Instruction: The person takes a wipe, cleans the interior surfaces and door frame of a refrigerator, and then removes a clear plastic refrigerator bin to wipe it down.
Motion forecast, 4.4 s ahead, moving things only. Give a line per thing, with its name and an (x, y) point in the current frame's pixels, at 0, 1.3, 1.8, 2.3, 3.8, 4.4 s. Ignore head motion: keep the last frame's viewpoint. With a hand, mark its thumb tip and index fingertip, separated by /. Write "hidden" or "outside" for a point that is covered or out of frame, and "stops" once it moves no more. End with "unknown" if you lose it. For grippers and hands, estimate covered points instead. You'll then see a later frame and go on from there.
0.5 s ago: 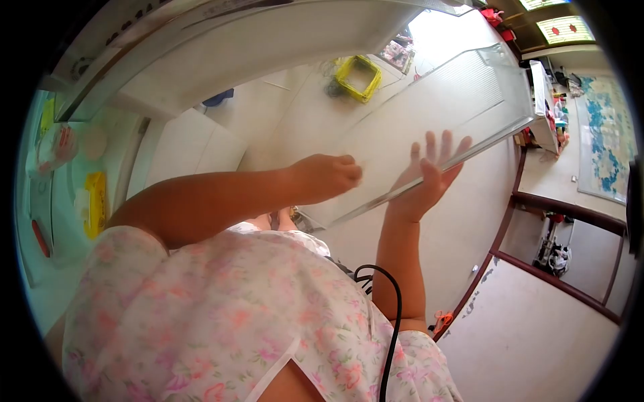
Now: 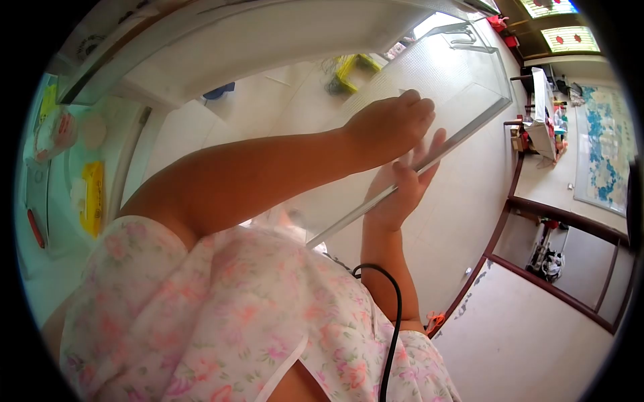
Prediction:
clear plastic refrigerator bin: (413, 126) (405, 121) (443, 142) (427, 170) (443, 167) (398, 188)
small pale wipe: (428, 105) (426, 106) (350, 198) (260, 184) hidden hidden
left hand: (408, 128)/(430, 114) (424, 120)/(429, 114) (346, 197)/(343, 198) (259, 176)/(255, 173) (333, 220)/(335, 216) (145, 239)/(146, 239)
right hand: (399, 164)/(432, 129) (382, 163)/(426, 134) (416, 161)/(469, 136) (423, 187)/(458, 175) (452, 197)/(491, 181) (431, 202)/(418, 195)

